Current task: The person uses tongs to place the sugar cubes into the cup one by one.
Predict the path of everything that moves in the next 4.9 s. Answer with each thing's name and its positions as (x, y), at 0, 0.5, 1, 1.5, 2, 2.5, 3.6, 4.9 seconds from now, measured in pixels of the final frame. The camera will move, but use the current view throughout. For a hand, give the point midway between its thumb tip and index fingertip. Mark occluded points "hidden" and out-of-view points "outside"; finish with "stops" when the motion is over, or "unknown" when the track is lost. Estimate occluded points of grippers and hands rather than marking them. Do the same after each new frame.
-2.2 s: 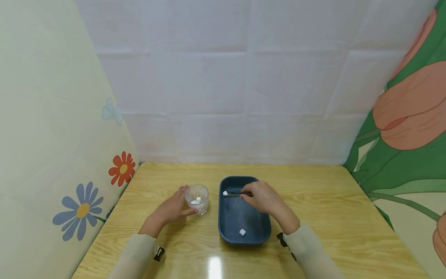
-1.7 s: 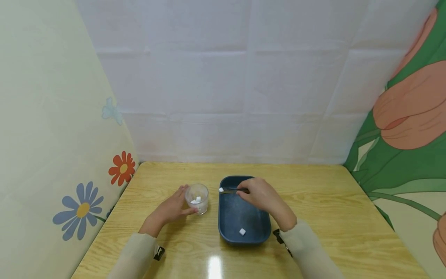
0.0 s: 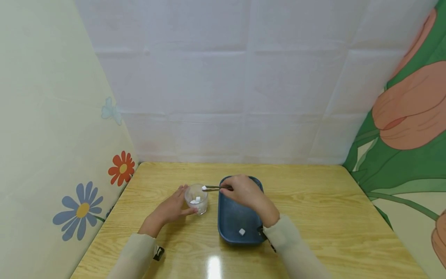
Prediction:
dark metal tongs: (215, 188) (211, 189) (208, 191) (205, 193) (204, 194) (202, 196) (202, 198) (214, 189)
white sugar cube: (204, 188) (199, 190) (197, 192) (195, 194) (193, 195) (193, 197) (193, 200) (194, 201)
right hand: (221, 193) (216, 195) (212, 196) (210, 197) (208, 199) (208, 200) (207, 203) (218, 195)

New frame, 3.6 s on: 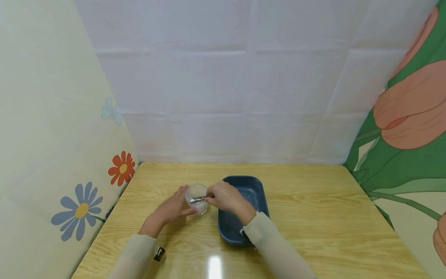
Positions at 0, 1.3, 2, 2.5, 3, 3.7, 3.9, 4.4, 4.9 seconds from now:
dark metal tongs: (201, 198) (214, 189) (225, 188) (231, 190) (238, 192) (245, 200) (246, 202) (248, 207) (251, 213)
right hand: (206, 203) (218, 195) (229, 193) (236, 195) (244, 197) (250, 205) (252, 206) (254, 211) (257, 217)

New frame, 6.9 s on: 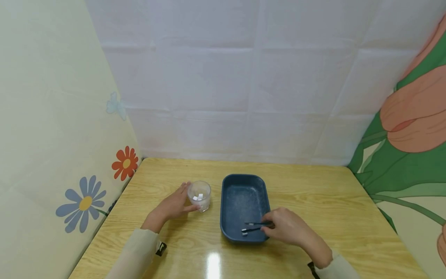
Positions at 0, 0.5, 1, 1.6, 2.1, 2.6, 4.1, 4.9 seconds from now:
dark metal tongs: (258, 226) (257, 227) (258, 229) (257, 227) (254, 222) (250, 216) (234, 198) (225, 192)
white sugar cube: (245, 232) (245, 232) (246, 233) (244, 229) (241, 224) (236, 217) (220, 200) (212, 193)
right hand: (263, 231) (263, 231) (264, 234) (264, 233) (261, 227) (257, 220) (240, 203) (231, 196)

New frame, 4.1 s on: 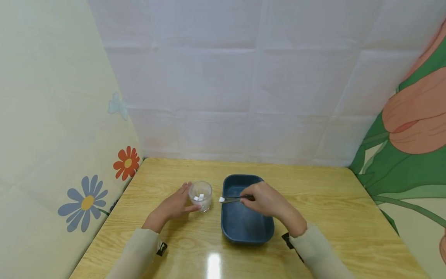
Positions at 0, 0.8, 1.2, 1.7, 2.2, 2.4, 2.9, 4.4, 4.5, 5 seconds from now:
dark metal tongs: (236, 198) (226, 192) (220, 190) (215, 190) (212, 190) (212, 191) (210, 192) (207, 193) (207, 192) (210, 188)
white sugar cube: (222, 200) (213, 193) (208, 191) (203, 191) (201, 192) (201, 192) (201, 193) (198, 196) stops
right hand: (241, 203) (232, 196) (227, 194) (220, 194) (217, 194) (217, 194) (215, 195) (213, 196) (212, 196) (214, 192)

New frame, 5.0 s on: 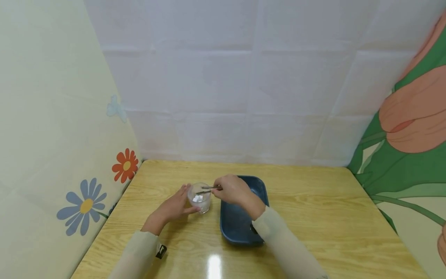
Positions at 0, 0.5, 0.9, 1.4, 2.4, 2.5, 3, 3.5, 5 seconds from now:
dark metal tongs: (209, 189) (227, 181) (245, 177) (262, 179) (282, 187) (282, 187) (286, 194) (288, 198) (285, 208)
right hand: (213, 193) (230, 187) (248, 183) (266, 184) (289, 192) (290, 193) (294, 200) (297, 205) (294, 225)

